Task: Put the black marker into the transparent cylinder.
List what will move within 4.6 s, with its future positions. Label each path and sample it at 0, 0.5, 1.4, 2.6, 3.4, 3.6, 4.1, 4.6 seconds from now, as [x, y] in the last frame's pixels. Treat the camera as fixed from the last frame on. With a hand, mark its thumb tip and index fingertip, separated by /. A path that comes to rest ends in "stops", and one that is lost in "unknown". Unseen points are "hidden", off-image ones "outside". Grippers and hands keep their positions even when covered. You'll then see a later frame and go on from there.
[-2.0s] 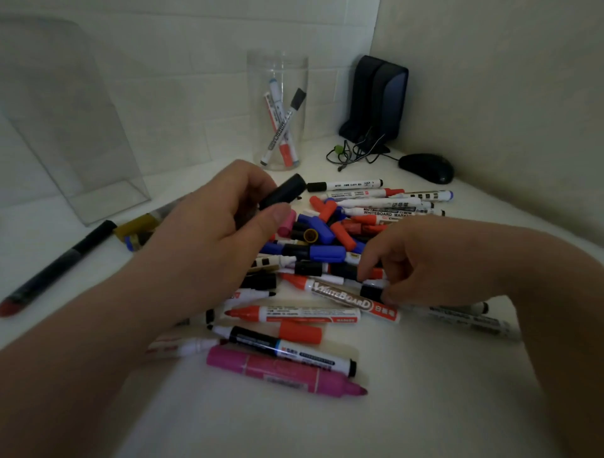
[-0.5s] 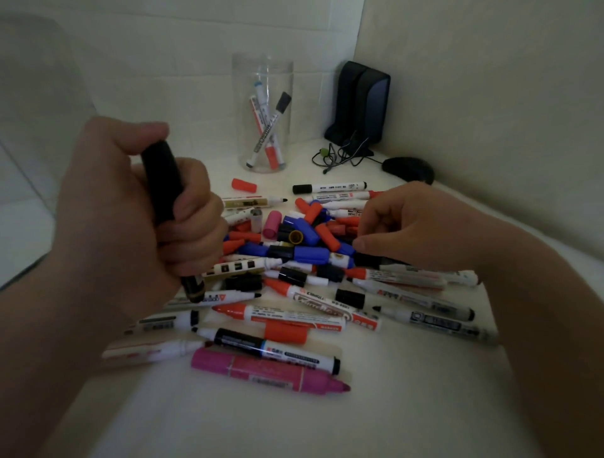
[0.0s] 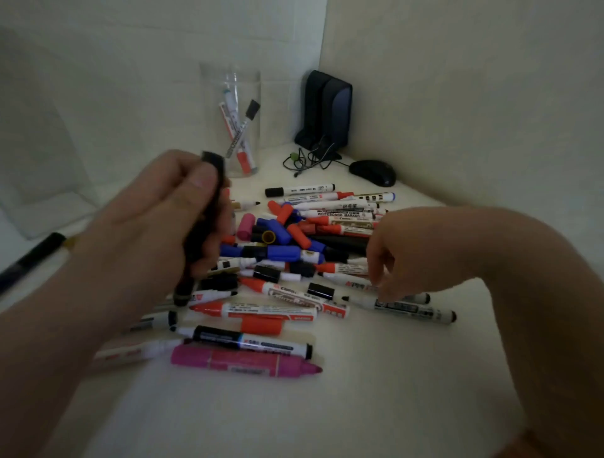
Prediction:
thick black marker: [199, 229] [270, 412] [244, 371] stops
white marker with black tip: [401, 308] [383, 310] [393, 305] [344, 192] [288, 218] [292, 218] [298, 228] [296, 239]
short black marker cap: [321, 291] [321, 291] hidden [258, 172] [237, 173] [250, 183] [248, 186] [244, 180]
left hand: [227, 166]/[232, 197] [308, 406]/[320, 369] [310, 263]/[331, 245] [250, 174]/[262, 157] [232, 180]/[243, 160] [246, 190]/[251, 170] [250, 195]/[252, 172] [255, 193]/[255, 167]
right hand: [373, 292]/[372, 286] [377, 311]/[380, 310] [357, 288]/[363, 282] [328, 175]/[327, 190] [279, 224]/[281, 228] [281, 226]/[281, 226] [276, 225]/[262, 211] [286, 216]/[280, 238]

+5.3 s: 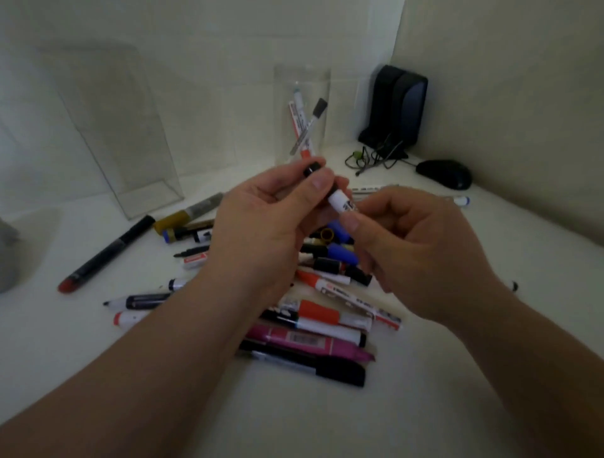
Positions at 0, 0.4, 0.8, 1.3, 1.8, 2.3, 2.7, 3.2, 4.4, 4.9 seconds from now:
thick black marker: [298, 362] [298, 362] [287, 362] [360, 243] [216, 161] [318, 195] [329, 217] [315, 211] [316, 215] [314, 219]
white marker with black tip: [349, 210] [356, 209] [346, 350] [507, 204] [371, 192] [386, 195] [413, 190] [425, 195] [408, 230] [393, 192]
short black marker cap: [316, 174] [237, 151] [273, 174] [275, 210] hidden hidden hidden hidden hidden hidden
left hand: [322, 180]/[325, 165] [233, 141]/[235, 136] [262, 171]/[267, 156] [271, 199]/[294, 196] [210, 127]/[240, 158] [345, 203]/[366, 182] [374, 208]/[373, 235] [349, 208]/[349, 231] [351, 208]/[359, 219] [346, 183]/[362, 205]
right hand: [345, 215]/[347, 225] [345, 223]/[354, 225] [308, 392]/[326, 367] [422, 275]/[442, 252] [328, 204]/[331, 209] [351, 195]/[346, 210] [375, 215]/[349, 196] [376, 220]/[363, 193] [380, 229]/[368, 226] [343, 210]/[346, 185]

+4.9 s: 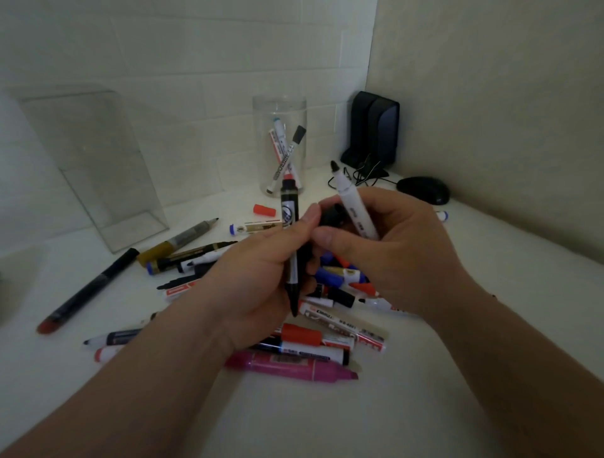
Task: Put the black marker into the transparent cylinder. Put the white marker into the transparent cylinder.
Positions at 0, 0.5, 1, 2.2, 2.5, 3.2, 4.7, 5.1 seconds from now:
thick black marker: [292, 246] [241, 210] [255, 207] [298, 237] [317, 225] [313, 249] [282, 118] [291, 160]
white marker with black tip: [361, 217] [342, 229] [358, 218] [374, 210] [397, 198] [383, 212] [286, 56] [300, 86]
short black marker cap: hidden hidden hidden hidden hidden hidden [222, 186] [232, 196]
left hand: [317, 211]/[338, 229] [211, 161]/[256, 200] [240, 169]/[271, 208] [275, 185]/[276, 246] [311, 228]/[310, 228] [331, 243]/[334, 259] [233, 185]/[226, 161] [248, 192]/[241, 181]
right hand: [314, 237]/[318, 212] [299, 247]/[294, 240] [306, 236]/[311, 227] [325, 228]/[317, 230] [358, 195]/[344, 206] [352, 214]/[327, 213] [280, 77]/[290, 79] [282, 109]/[293, 109]

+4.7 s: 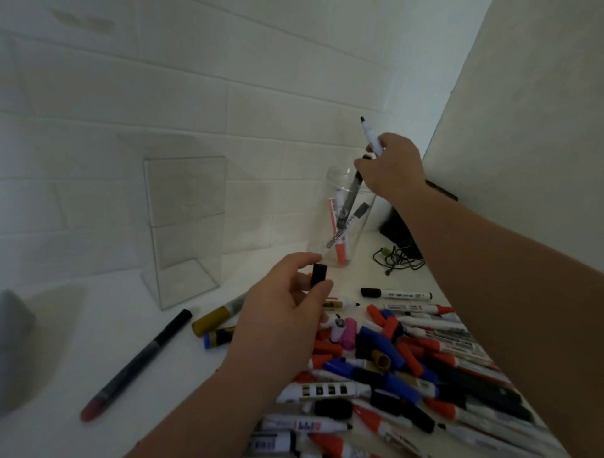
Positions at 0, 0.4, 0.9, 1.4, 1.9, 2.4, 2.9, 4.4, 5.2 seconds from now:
thick black marker: [352, 194] [351, 234] stops
white marker with black tip: [375, 144] [401, 185] [444, 355] [473, 370] [510, 422] [559, 406] [567, 424] [561, 366] [484, 146]
white whiteboard marker with red logo: [491, 446] [491, 446] [491, 446] [491, 446] outside [483, 404] [500, 419] [439, 339] [413, 161]
short black marker cap: [318, 276] [329, 290] [375, 319] [408, 352] [411, 360] [420, 360] [448, 397] [394, 345] [375, 189]
left hand: [330, 277]/[328, 251] [347, 290]/[342, 276] [374, 317]/[363, 303] [411, 345]/[397, 327] [412, 369]/[427, 351] [415, 373]/[426, 350] [447, 395]/[448, 379] [412, 351]/[412, 336] [335, 282]/[338, 298]
right hand: [364, 160]/[372, 163] [379, 202]/[385, 201] [446, 355]/[442, 361] [461, 379]/[468, 373] outside/[499, 446] [493, 418]/[492, 416] [525, 450]/[482, 409] [496, 341]/[513, 375] [440, 136]/[435, 154]

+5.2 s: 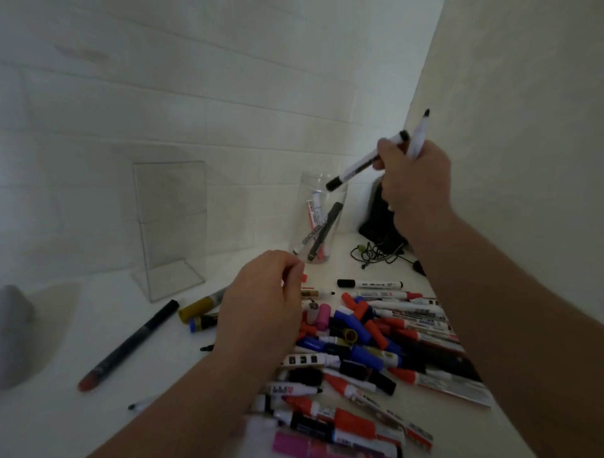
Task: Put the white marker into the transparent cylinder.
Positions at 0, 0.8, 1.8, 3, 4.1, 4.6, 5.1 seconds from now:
white marker with black tip: [416, 144] [395, 275] [333, 286] [345, 325] [346, 324] [349, 341] [356, 336]
white whiteboard marker with red logo: [368, 161] [311, 229] stops
black marker cap: [382, 382] [382, 382] [381, 380] [416, 318] [413, 313] [396, 341] [394, 335]
left hand: [300, 261]/[303, 274] [322, 276]/[314, 301] [354, 293]/[364, 278] [385, 334]/[386, 312] [384, 332]/[385, 312] [388, 353]/[395, 341] [380, 336]/[375, 335]
right hand: [383, 137]/[379, 151] [379, 290]/[370, 283] [377, 388]/[386, 386] [418, 328]/[407, 318] [427, 320]/[418, 313] [398, 359]/[387, 332] [399, 348]/[390, 342]

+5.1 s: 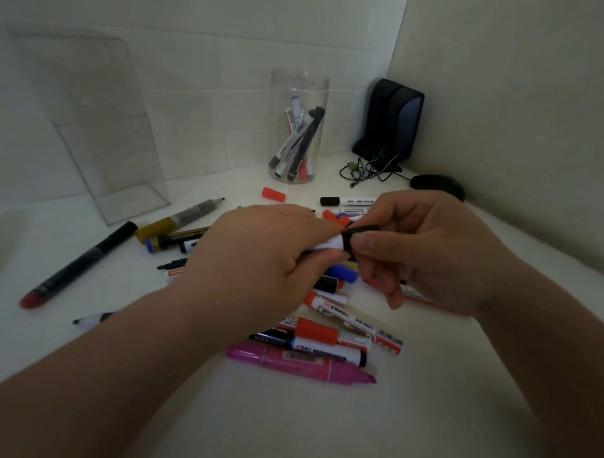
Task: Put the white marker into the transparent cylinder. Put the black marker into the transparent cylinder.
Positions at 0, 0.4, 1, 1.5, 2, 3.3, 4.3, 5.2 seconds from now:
white marker with black tip: [323, 246] [316, 229] [307, 215] [317, 31] [292, 145] stops
white marker with black cap: [353, 201] [353, 201] [353, 201] [353, 201] [353, 201] [333, 225] [355, 219] [312, 249]
black marker cap: [360, 237] [352, 212] [345, 186] outside hidden hidden hidden hidden
left hand: [339, 237]/[340, 240] [345, 214]/[351, 220] [323, 209]/[317, 206] [259, 149]/[255, 174] [260, 164]/[229, 197] [317, 186]/[305, 227] [302, 202]/[312, 196] [304, 177]/[283, 250]
right hand: [357, 246]/[350, 242] [367, 207]/[351, 210] [343, 188]/[343, 162] outside [358, 79]/[357, 78] [309, 226]/[305, 224] [360, 217]/[336, 200] [320, 251]/[323, 257]

